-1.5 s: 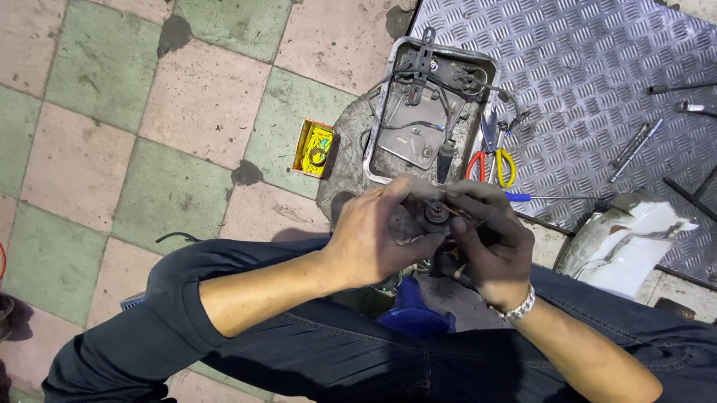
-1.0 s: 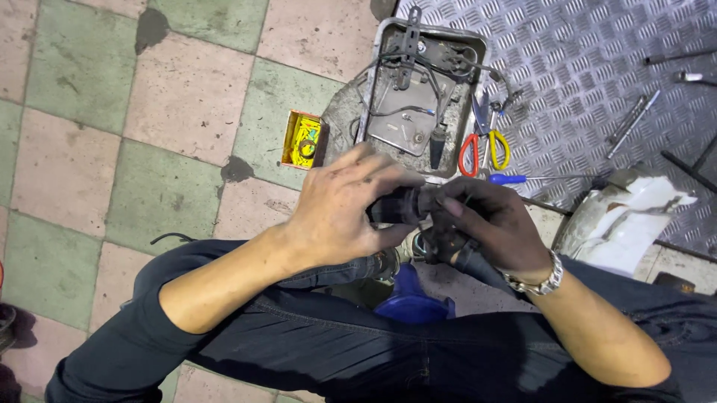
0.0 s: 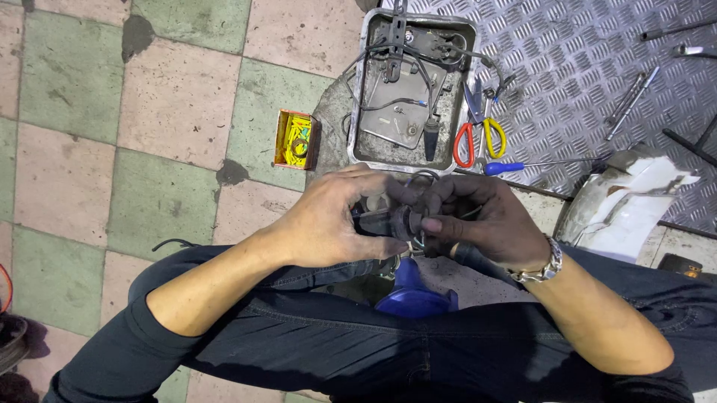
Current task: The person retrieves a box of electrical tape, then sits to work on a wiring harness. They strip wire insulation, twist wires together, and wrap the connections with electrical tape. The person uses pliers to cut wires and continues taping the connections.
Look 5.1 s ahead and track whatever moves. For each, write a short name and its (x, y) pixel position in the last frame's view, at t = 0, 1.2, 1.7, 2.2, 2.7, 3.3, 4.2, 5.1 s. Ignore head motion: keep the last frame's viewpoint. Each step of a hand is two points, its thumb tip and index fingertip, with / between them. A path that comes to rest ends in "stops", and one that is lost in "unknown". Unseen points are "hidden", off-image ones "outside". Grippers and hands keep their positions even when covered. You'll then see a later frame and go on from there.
black turn signal lamp with wires: (385, 221) (349, 208) (356, 216) (358, 216) (357, 215) (358, 216) (358, 212) (368, 221)
left hand: (405, 248)/(410, 200) (360, 231)/(364, 178) (365, 242)/(379, 193) (370, 248)/(369, 187) (370, 246)/(369, 188) (370, 245)/(380, 194) (372, 242)/(382, 192) (379, 252)/(397, 212)
right hand: (425, 225)/(434, 216) (427, 225)/(420, 215) (423, 228)/(419, 208) (420, 223)/(420, 210) (419, 226)/(422, 207) (417, 223)/(421, 211) (429, 222)/(436, 204) (430, 230)/(423, 213)

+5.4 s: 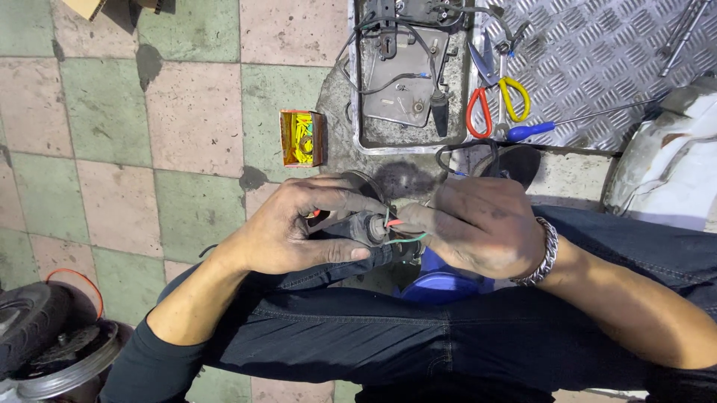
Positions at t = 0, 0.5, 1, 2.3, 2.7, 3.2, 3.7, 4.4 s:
black turn signal lamp with wires: (350, 226) (352, 228) (354, 232) (356, 177) (350, 176) (362, 185) stops
small lighter with red button: hidden hidden hidden hidden (411, 194) (451, 182) (446, 184) (431, 185)
left hand: (364, 259)/(382, 214) (365, 262)/(382, 212) (364, 262)/(381, 212) (358, 155)/(366, 136) (383, 198)/(371, 140) (384, 204)/(372, 158) (384, 203)/(371, 156) (381, 202)/(368, 162)
right hand: (425, 222)/(407, 211) (419, 225)/(397, 218) (420, 231)/(404, 223) (346, 232)/(358, 239) (405, 212)/(394, 193) (441, 174)/(442, 201) (432, 172)/(424, 185) (407, 185)/(431, 176)

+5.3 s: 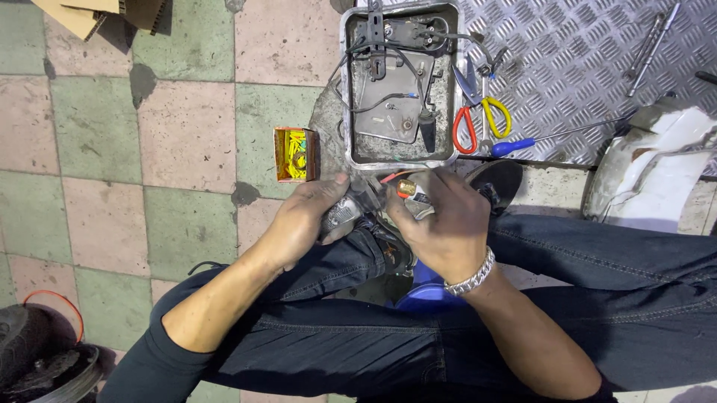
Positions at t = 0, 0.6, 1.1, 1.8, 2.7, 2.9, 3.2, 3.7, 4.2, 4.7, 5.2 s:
black turn signal lamp with wires: (350, 208) (346, 207) (323, 186) (322, 187) (345, 184) (387, 196) (376, 207) (368, 190) (362, 198) (355, 213) (350, 229)
scissors with red and yellow handles: (476, 103) (476, 103) (476, 103) (476, 103) (476, 103) (476, 103) (476, 103) (476, 103) (481, 106) (469, 137) (414, 250)
small lighter with red button: (413, 193) (405, 189) (420, 189) (399, 178) (406, 198) (415, 195) (404, 213) (408, 145) (404, 149) stops
left hand: (342, 172)/(353, 212) (342, 172)/(354, 213) (348, 204)/(337, 172) (348, 213)/(334, 169) (347, 198)/(338, 177) (385, 237)/(373, 213) (391, 246)/(373, 177) (404, 206)/(356, 170) (394, 205)/(360, 177) (384, 211)/(351, 186) (370, 227)/(334, 192)
right hand: (389, 187)/(409, 190) (386, 190)/(408, 184) (400, 194)/(430, 187) (386, 186)/(408, 175) (374, 207)/(367, 195) (379, 201)/(400, 163) (380, 223)/(382, 181) (427, 135)/(440, 130) (489, 134)/(513, 108) (512, 161)/(501, 119) (439, 259)/(445, 213)

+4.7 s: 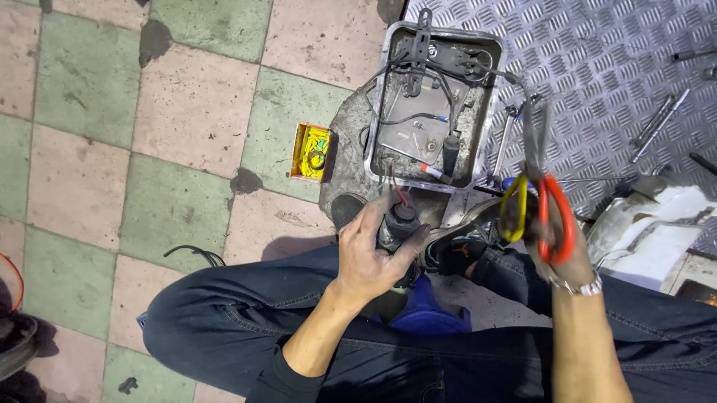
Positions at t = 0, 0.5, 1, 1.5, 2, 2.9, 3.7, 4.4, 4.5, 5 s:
black turn signal lamp with wires: (399, 226) (397, 241) (400, 257) (386, 247) (366, 233) (365, 251) (381, 254) stops
scissors with red and yellow handles: (536, 179) (488, 280) (490, 295) (493, 312) (469, 259) (458, 295) (473, 290) (453, 291) (444, 297) (424, 321)
left hand: (428, 230)/(402, 200) (413, 242)/(396, 202) (420, 274)/(421, 230) (432, 274)/(420, 223) (431, 242)/(384, 213) (400, 255)/(390, 201) (406, 260)/(404, 206) (402, 256)/(395, 204) (404, 255)/(396, 204) (402, 255)/(390, 227)
right hand: (541, 206)/(531, 166) (460, 285)/(476, 242) (441, 243)/(462, 202) (453, 239)/(470, 210) (480, 235)/(475, 208) (484, 292)/(476, 247) (539, 282)/(507, 223) (490, 276)/(491, 251) (475, 278)/(477, 251) (444, 310)/(443, 293)

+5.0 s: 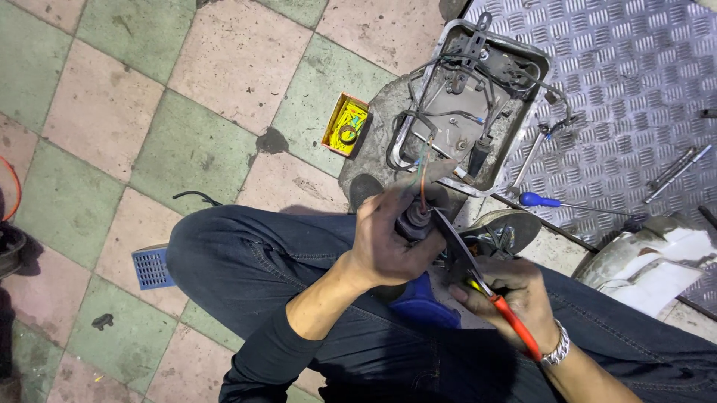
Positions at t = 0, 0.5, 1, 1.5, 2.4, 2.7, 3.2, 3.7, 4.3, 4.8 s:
black turn signal lamp with wires: (414, 223) (415, 220) (420, 224) (408, 220) (411, 220) (408, 218) (401, 191) (403, 195) (404, 208) (393, 212)
scissors with red and yellow handles: (477, 276) (482, 262) (471, 273) (469, 272) (471, 258) (469, 256) (551, 172) (544, 194) (485, 202) (486, 226)
left hand: (439, 228)/(437, 197) (439, 226)/(437, 195) (461, 245)/(447, 185) (455, 242)/(443, 180) (452, 235)/(441, 187) (456, 231)/(427, 209) (447, 201)/(423, 164) (426, 186)/(431, 177) (440, 201)/(438, 210) (439, 202)/(442, 191)
right hand: (459, 296)/(461, 280) (478, 278)/(485, 246) (460, 294)/(457, 269) (448, 295)/(452, 261) (455, 277)/(455, 240) (454, 272)/(454, 242) (542, 181)/(554, 172) (526, 202)/(551, 195) (443, 216)/(462, 187) (455, 238)/(478, 191)

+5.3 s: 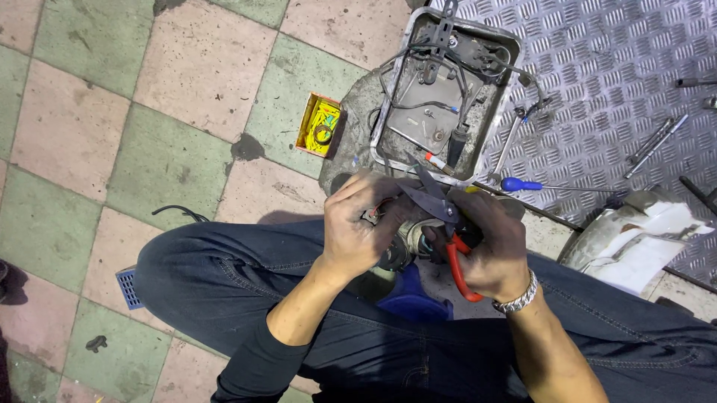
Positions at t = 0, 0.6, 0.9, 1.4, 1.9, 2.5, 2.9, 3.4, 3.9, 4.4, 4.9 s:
black turn signal lamp with wires: (369, 216) (367, 216) (369, 216) (366, 215) (369, 217) (367, 232) (366, 232) (384, 202) (393, 190) (413, 188) (430, 181)
scissors with red and yellow handles: (453, 216) (449, 214) (448, 215) (451, 220) (453, 228) (436, 245) (431, 242) (469, 153) (473, 165) stops
left hand: (415, 199)/(408, 193) (415, 197)/(407, 194) (417, 200)/(405, 196) (411, 213)/(405, 206) (414, 219)/(410, 223) (417, 229)/(410, 247) (410, 235)/(405, 249) (417, 195)/(421, 193) (387, 171)/(394, 170) (349, 136)/(350, 137) (322, 129)/(326, 119)
right hand: (428, 237)/(446, 201) (428, 234)/(445, 194) (428, 232)/(444, 199) (449, 241)/(448, 203) (450, 250)/(450, 213) (417, 254)/(418, 229) (419, 266)/(422, 261) (451, 167)/(471, 152) (408, 186)/(402, 181) (393, 184)/(394, 182) (412, 176)/(412, 174)

